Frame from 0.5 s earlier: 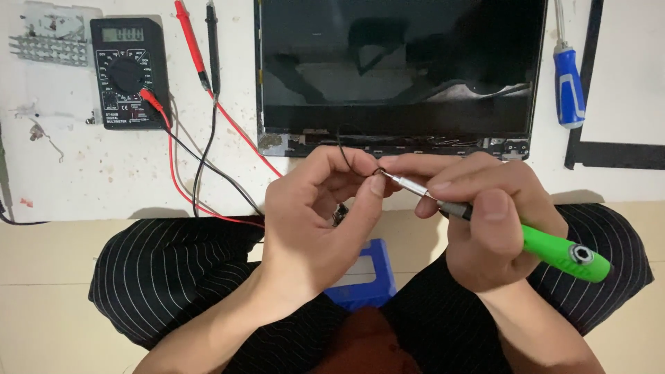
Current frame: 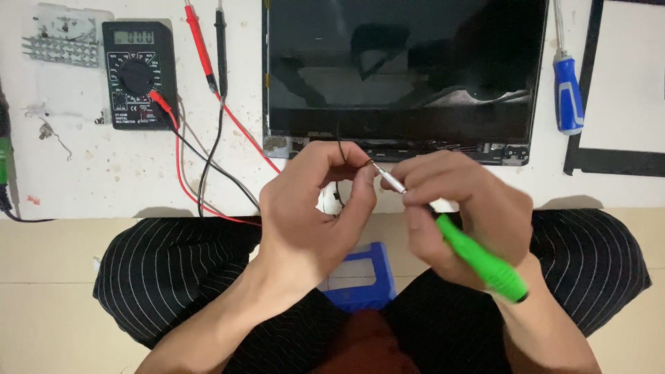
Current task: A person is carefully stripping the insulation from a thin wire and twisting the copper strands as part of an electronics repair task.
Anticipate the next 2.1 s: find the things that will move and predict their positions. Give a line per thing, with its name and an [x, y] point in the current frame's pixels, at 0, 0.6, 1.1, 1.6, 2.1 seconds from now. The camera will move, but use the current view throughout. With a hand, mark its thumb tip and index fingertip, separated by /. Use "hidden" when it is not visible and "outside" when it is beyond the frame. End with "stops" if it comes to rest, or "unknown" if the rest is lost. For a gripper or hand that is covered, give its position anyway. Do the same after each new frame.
green-handled precision tool: [455, 237] [478, 192] [474, 189] [475, 172] [465, 195]
right hand: [406, 200]/[409, 197] [404, 180]/[438, 163] [400, 167]/[406, 166] [396, 164]/[402, 151] [415, 176]/[393, 174]

